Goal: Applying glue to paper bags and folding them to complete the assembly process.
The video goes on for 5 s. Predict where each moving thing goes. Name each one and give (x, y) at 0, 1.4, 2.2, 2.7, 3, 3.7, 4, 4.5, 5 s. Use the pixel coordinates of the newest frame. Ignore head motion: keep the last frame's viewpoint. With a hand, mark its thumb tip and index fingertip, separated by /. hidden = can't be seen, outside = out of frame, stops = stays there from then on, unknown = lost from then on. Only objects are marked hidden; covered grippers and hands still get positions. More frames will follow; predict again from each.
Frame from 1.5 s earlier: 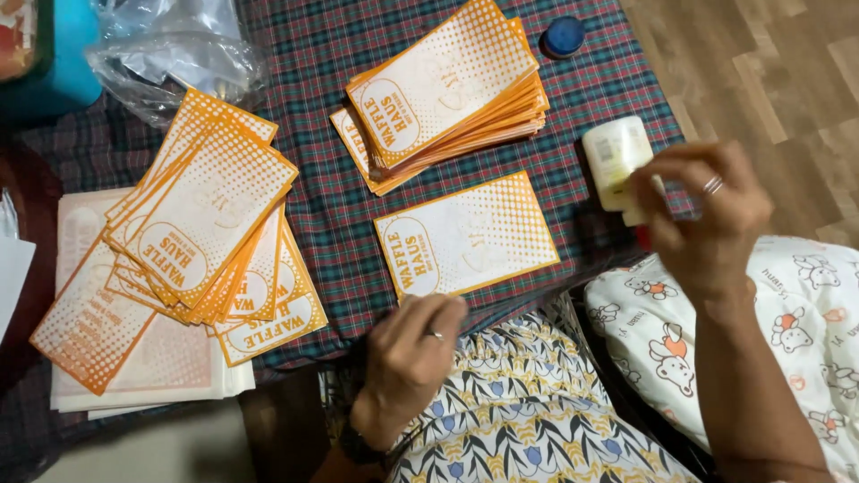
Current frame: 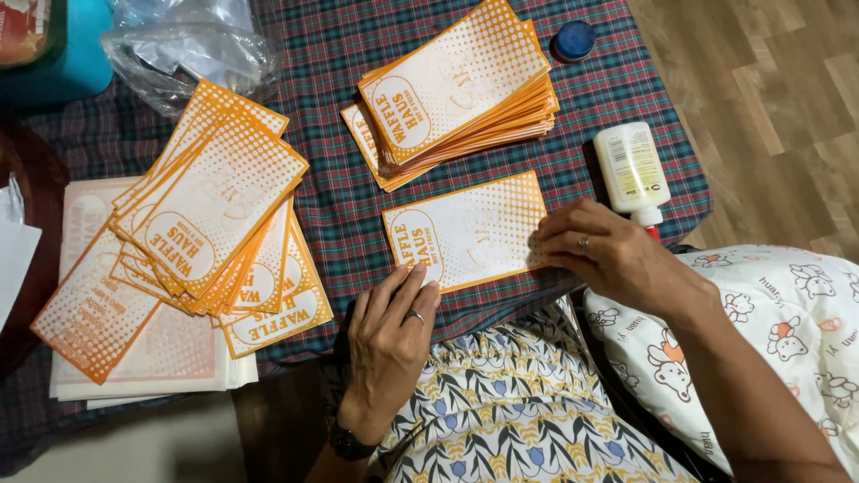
orange and white waffle paper bag: (466, 233) (466, 236) (473, 235) (317, 206) (198, 174) (208, 188) stops
orange and white waffle paper bag: (454, 79) (454, 79) (454, 79) (483, 132) (474, 239) (482, 242) (480, 245) (482, 240) (492, 239)
left hand: (440, 297)/(432, 287) (432, 244)/(385, 203) (519, 327)/(438, 207) (196, 260)/(239, 203) (238, 216)/(198, 174) (470, 303)/(465, 275) (436, 292)/(450, 269) (448, 285)/(459, 252) (430, 262)/(433, 237)
right hand: (543, 262)/(536, 249) (546, 259)/(510, 184) (508, 171)/(489, 131) (507, 164)/(494, 163) (499, 278)/(486, 260) (597, 259)/(575, 230) (574, 260)/(537, 246) (569, 237)/(528, 212) (480, 332)/(462, 299)

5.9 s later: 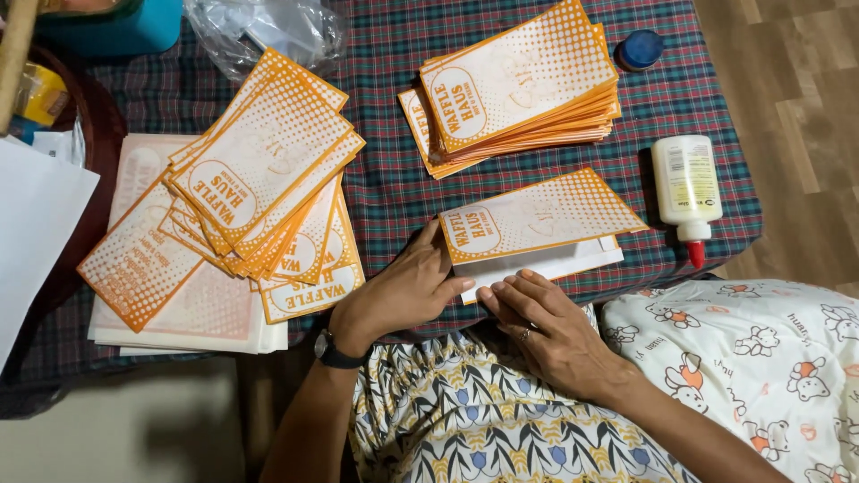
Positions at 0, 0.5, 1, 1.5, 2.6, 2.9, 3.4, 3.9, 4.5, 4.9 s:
left hand: (469, 280)/(487, 237) (474, 295)/(489, 236) (475, 300)/(489, 236) (478, 299)/(478, 226) (479, 298)/(482, 229) (479, 290)/(486, 232) (474, 301)/(490, 239) (487, 302)/(486, 228) stops
right hand: (496, 335)/(486, 291) (505, 330)/(487, 294) (496, 332)/(491, 292) (546, 314)/(539, 277) (514, 325)/(504, 292) (503, 326)/(484, 298) (523, 341)/(515, 305) (560, 325)/(569, 302) (585, 307)/(605, 284) (573, 316)/(562, 274)

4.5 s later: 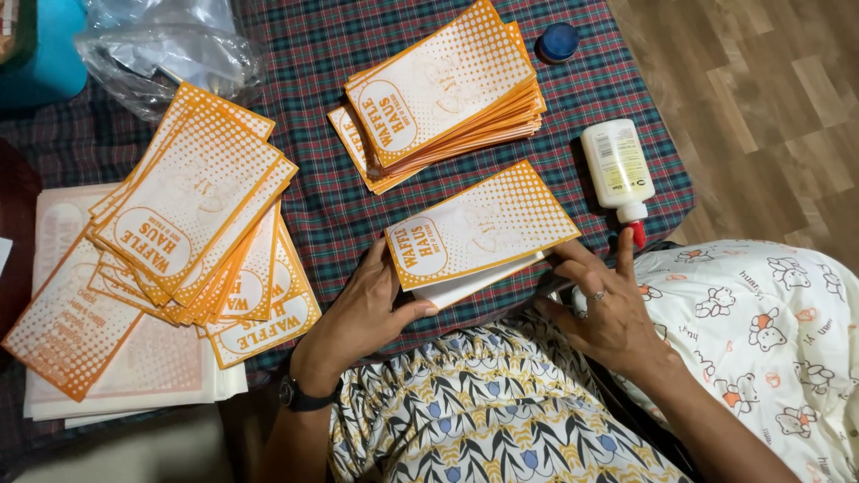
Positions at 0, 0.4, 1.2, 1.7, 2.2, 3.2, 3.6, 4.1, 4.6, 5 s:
orange and white waffle paper bag: (479, 233) (480, 233) (481, 234) (479, 235) (462, 243) (474, 230) (462, 237) (454, 206) stops
white glue bottle with red nozzle: (617, 168) (617, 168) (617, 168) (617, 168) (617, 168) (617, 168) (627, 160) (602, 168) (598, 153) (626, 224)
left hand: (442, 310)/(426, 236) (441, 308)/(428, 236) (430, 311)/(435, 245) (431, 311)/(426, 235) (398, 268)/(408, 212) (455, 300)/(426, 231) (510, 246)/(483, 239) (526, 267)/(489, 184) (541, 290)/(487, 182) (536, 298)/(494, 181)
right hand: (538, 299)/(551, 274) (528, 309)/(509, 270) (558, 295)/(541, 256) (551, 298)/(550, 261) (489, 316)/(474, 284) (603, 228)/(595, 213) (600, 187)/(624, 150) (580, 194)/(618, 152) (570, 173)/(610, 141) (615, 247)/(631, 217)

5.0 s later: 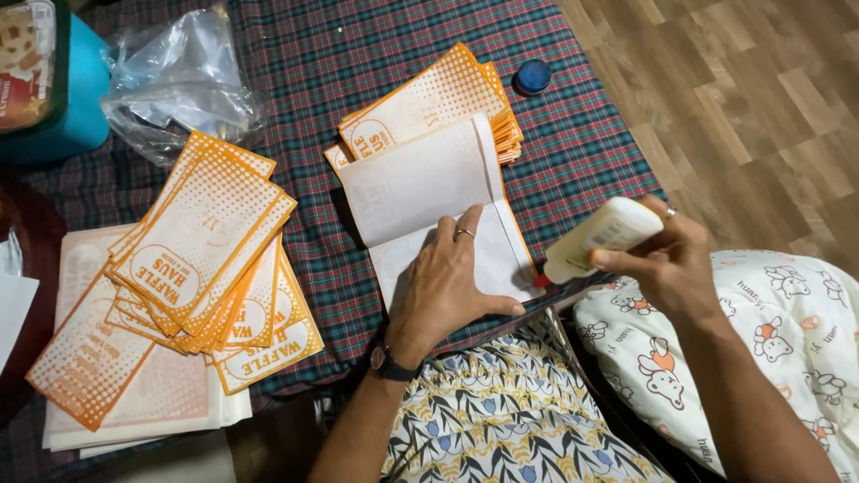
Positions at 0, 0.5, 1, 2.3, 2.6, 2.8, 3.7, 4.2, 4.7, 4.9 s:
orange and white waffle paper bag: (440, 231) (442, 232) (434, 232) (456, 260) (458, 260) (454, 257) (450, 257) (452, 254) (480, 303) (477, 313)
white glue bottle with red nozzle: (601, 240) (607, 245) (493, 289) (602, 174) stops
left hand: (523, 313)/(478, 205) (508, 286)/(480, 206) (464, 248)/(471, 219) (452, 215)/(420, 186) (465, 313)/(438, 276) (442, 322)/(437, 307) (436, 322)/(423, 291) (437, 315)/(430, 297) (409, 323)/(405, 301) (408, 331)/(399, 307)
right hand: (594, 262)/(608, 233) (598, 273)/(618, 235) (480, 312)/(494, 273) (625, 160)/(646, 137) (608, 199)/(614, 187) (544, 275)/(542, 264) (526, 292)/(508, 274) (532, 275)/(519, 265) (562, 283)/(557, 265) (569, 288)/(562, 265)

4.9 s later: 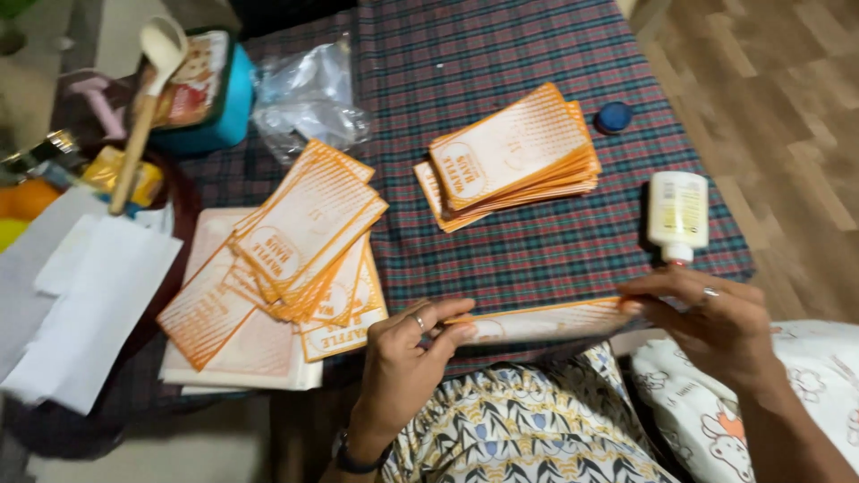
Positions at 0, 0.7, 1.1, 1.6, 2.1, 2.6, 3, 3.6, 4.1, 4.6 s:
orange and white waffle paper bag: (540, 322) (536, 334) (533, 336) (531, 333) (530, 320) (492, 287) (494, 291) (492, 292) (487, 296) (496, 293)
left hand: (475, 327)/(470, 303) (471, 331)/(460, 300) (464, 329)/(458, 308) (463, 330)/(459, 314) (458, 320)/(458, 308) (448, 339)/(452, 335) (449, 355)/(456, 341) (456, 338)/(441, 305) (522, 297)/(514, 258) (520, 313)/(442, 255)
right hand: (633, 313)/(628, 290) (628, 322)/(626, 291) (625, 314)/(617, 293) (618, 317)/(618, 290) (623, 298)/(618, 296) (572, 319)/(558, 309) (565, 345)/(556, 314) (547, 318)/(531, 251) stops

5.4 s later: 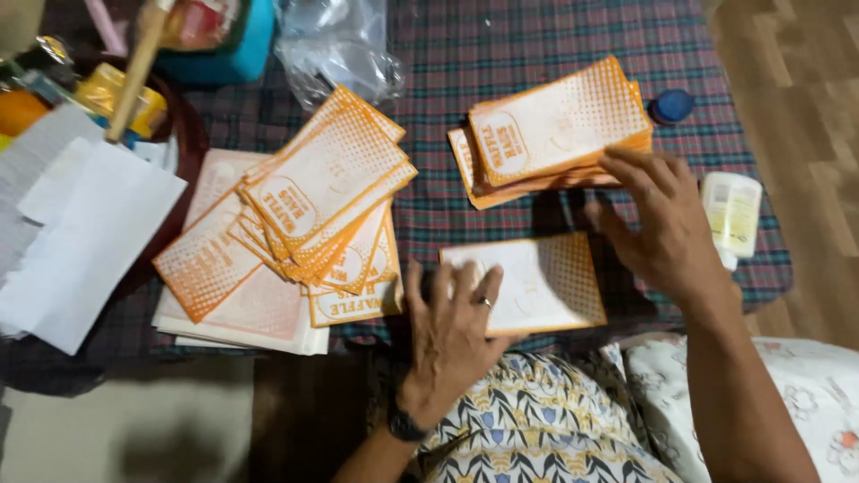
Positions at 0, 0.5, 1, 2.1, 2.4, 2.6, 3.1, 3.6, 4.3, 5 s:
orange and white waffle paper bag: (526, 284) (314, 146) (329, 173) stops
orange and white waffle paper bag: (558, 121) (564, 184) (556, 264) (562, 265) (562, 264) (554, 263) (549, 267) (552, 265) (527, 250) (532, 239)
white glue bottle with red nozzle: (732, 217) (732, 217) (732, 217) (732, 217) (732, 217) (732, 217) (732, 217) (732, 217) (724, 215) (680, 235)
left hand: (517, 334)/(498, 267) (273, 200)/(285, 175) (528, 310)/(525, 282) (538, 275)/(532, 257) (586, 296)/(584, 290) (583, 286)/(576, 287) (624, 280)/(619, 250) (634, 320)/(605, 261) (596, 290)/(579, 211) (610, 311)/(581, 207)
right hand: (587, 208)/(600, 161) (588, 212)/(573, 206) (664, 283)/(631, 262) (639, 287)/(599, 279) (651, 289)/(624, 275) (670, 295)/(644, 273) (644, 315)/(641, 316) (642, 301)/(639, 287) (723, 233)/(738, 204) (653, 250)/(694, 224)

